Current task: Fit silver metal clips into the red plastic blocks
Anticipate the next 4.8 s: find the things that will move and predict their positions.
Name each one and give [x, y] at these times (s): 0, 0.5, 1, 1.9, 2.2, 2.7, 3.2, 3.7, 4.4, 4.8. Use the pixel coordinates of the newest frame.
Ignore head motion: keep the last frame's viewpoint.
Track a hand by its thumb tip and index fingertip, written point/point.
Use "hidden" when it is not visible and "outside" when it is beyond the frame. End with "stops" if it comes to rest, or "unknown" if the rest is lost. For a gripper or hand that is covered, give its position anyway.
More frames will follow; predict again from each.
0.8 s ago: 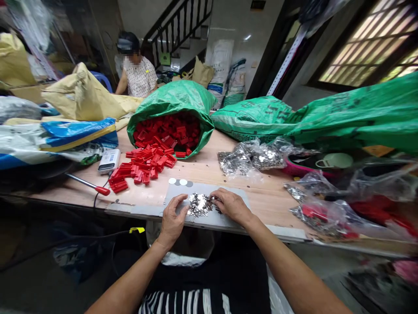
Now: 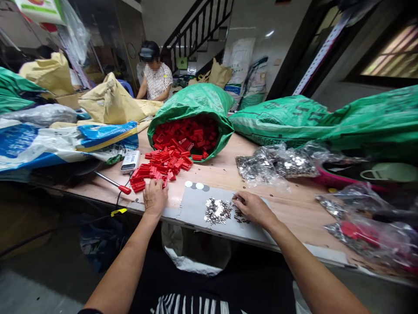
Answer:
red plastic block: hidden [181, 191] [196, 204] [203, 221] [206, 222] [208, 225] [210, 241] [216, 257] [201, 236] [201, 235]
small yellow-handled screwdriver: hidden hidden hidden hidden hidden hidden [229, 232] [233, 248] hidden hidden
left hand: [167, 186]/[165, 185] [181, 195]/[177, 196] [199, 210]/[195, 200] [201, 224]/[207, 215] [204, 224]/[209, 215] [209, 227]/[211, 218] [213, 244]/[215, 233] [219, 269]/[217, 250] [205, 243]/[201, 231] [204, 242]/[200, 231]
right hand: [236, 200]/[235, 202] [234, 203]/[232, 204] [226, 200]/[227, 202] [214, 215]/[209, 218] [215, 217]/[210, 219] [218, 217]/[220, 219] [216, 233]/[223, 234] [226, 259]/[225, 249] [214, 217]/[210, 214] [219, 211]/[215, 211]

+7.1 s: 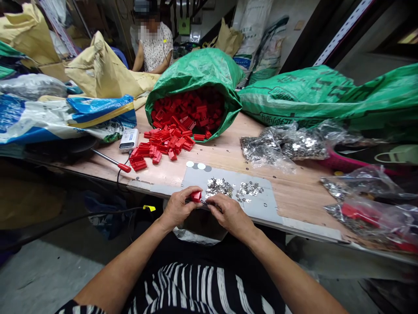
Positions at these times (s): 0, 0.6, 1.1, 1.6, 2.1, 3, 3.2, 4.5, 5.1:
red plastic block: [196, 196] [196, 196] [193, 200] [198, 205] [195, 218] hidden hidden hidden hidden
red plastic block: hidden hidden hidden hidden hidden [179, 153] [184, 178] [205, 210] [211, 217]
left hand: [200, 203]/[202, 191] [201, 204]/[202, 194] [194, 195]/[191, 197] [194, 197]/[196, 199] [204, 221]/[200, 214] [195, 217]/[195, 212] [183, 202]/[185, 195] [199, 203]/[206, 205] [208, 207]/[210, 205]
right hand: [211, 206]/[205, 204] [208, 205]/[203, 205] [211, 207]/[203, 193] [208, 206]/[199, 199] [206, 186]/[202, 184] [178, 160]/[174, 152] [187, 184]/[182, 180] [248, 196]/[248, 196] [219, 206]/[216, 208]

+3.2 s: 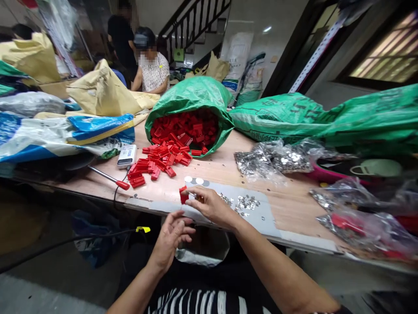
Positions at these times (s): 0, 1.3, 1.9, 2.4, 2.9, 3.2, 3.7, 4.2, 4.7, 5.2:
red plastic block: [184, 194] [205, 227] [212, 235] [213, 236] [213, 236] [215, 239] [215, 239] [218, 243] [219, 252] [217, 245]
small yellow-handled screwdriver: hidden [257, 214] hidden hidden hidden [231, 223] [233, 226] [235, 237] [236, 243] [239, 239]
left hand: [183, 220]/[185, 212] [199, 220]/[206, 222] [209, 224]/[210, 222] [209, 224]/[212, 226] [210, 225]/[213, 225] [211, 226]/[213, 224] [213, 224]/[219, 224] [219, 247]/[223, 234] [222, 257]/[225, 244] [220, 253]/[217, 237]
right hand: [187, 201]/[182, 197] [246, 210]/[246, 211] [220, 223]/[216, 225] [224, 226]/[217, 227] [225, 222]/[219, 223] [220, 225]/[223, 225] [222, 228]/[228, 230] [222, 238]/[230, 239] [227, 248]/[231, 245] [230, 244]/[228, 239]

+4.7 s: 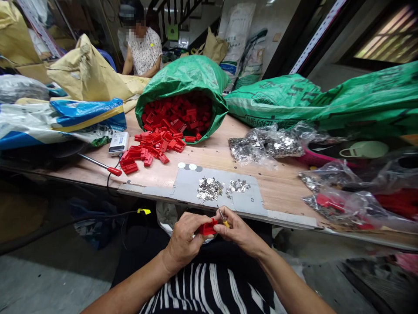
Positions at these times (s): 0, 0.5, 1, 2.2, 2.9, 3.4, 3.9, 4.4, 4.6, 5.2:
red plastic block: [208, 229] [207, 223] [200, 213] [199, 207] [188, 201] stops
left hand: [211, 233]/[214, 222] [210, 229]/[208, 216] [204, 219]/[201, 208] [200, 212]/[201, 195] [194, 208]/[192, 193] [195, 205]/[198, 191] [195, 206]/[197, 194] [195, 205]/[193, 195] [195, 205]/[192, 195] [193, 204]/[196, 192]
right hand: [216, 225]/[220, 222] [218, 221]/[218, 218] [215, 196]/[214, 197] [208, 216]/[205, 220] [207, 206]/[199, 199] [204, 205]/[198, 204] [204, 206]/[199, 206] [203, 203]/[197, 201] [209, 203]/[203, 199] [202, 204]/[198, 203]

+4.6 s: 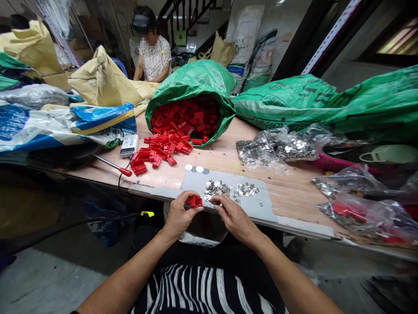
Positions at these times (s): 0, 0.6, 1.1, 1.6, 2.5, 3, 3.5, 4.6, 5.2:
red plastic block: [195, 201] [195, 201] [196, 200] [196, 201] [200, 208] [205, 215] hidden hidden hidden
red plastic block: [171, 160] [171, 160] [171, 160] [171, 160] [171, 160] [171, 160] [171, 160] [171, 160] [171, 172]
left hand: [202, 207]/[199, 197] [200, 207]/[202, 194] [200, 207]/[203, 194] [201, 207]/[203, 196] [195, 199]/[199, 201] [202, 209]/[200, 215] [203, 223]/[202, 217] [200, 220]/[199, 221] [183, 205]/[185, 206]
right hand: [216, 206]/[210, 202] [209, 207]/[205, 206] [209, 206]/[205, 207] [208, 206]/[205, 207] [210, 213]/[202, 200] [216, 206]/[206, 206] [251, 183]/[246, 180] [202, 168]/[200, 169] [176, 176]/[178, 176]

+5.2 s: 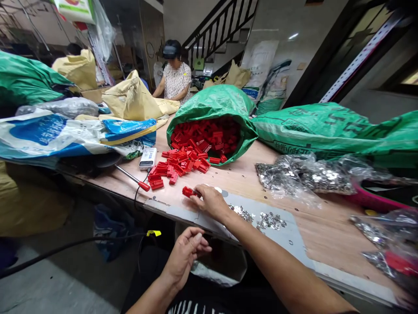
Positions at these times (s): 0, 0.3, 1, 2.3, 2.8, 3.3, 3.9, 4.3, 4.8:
red plastic block: [189, 192] [207, 242] [223, 246] [228, 256] [228, 254] [229, 261] [235, 257] [235, 265] [224, 250]
small yellow-handled screwdriver: hidden hidden hidden hidden hidden [246, 249] [258, 253] [255, 260] [248, 237]
left hand: [201, 233]/[202, 232] [212, 241]/[209, 229] [229, 256]/[220, 236] [225, 242]/[235, 238] [224, 244]/[233, 238] [229, 247]/[234, 238] [244, 278]/[244, 247] [237, 275]/[242, 258] [224, 257]/[225, 239]
right hand: [193, 197]/[195, 196] [216, 253]/[212, 250] [259, 227]/[254, 225] [237, 248]/[230, 248] [239, 244]/[235, 242] [234, 252]/[241, 253] [243, 251]/[249, 253] [242, 260]/[241, 254] [236, 237]/[236, 235]

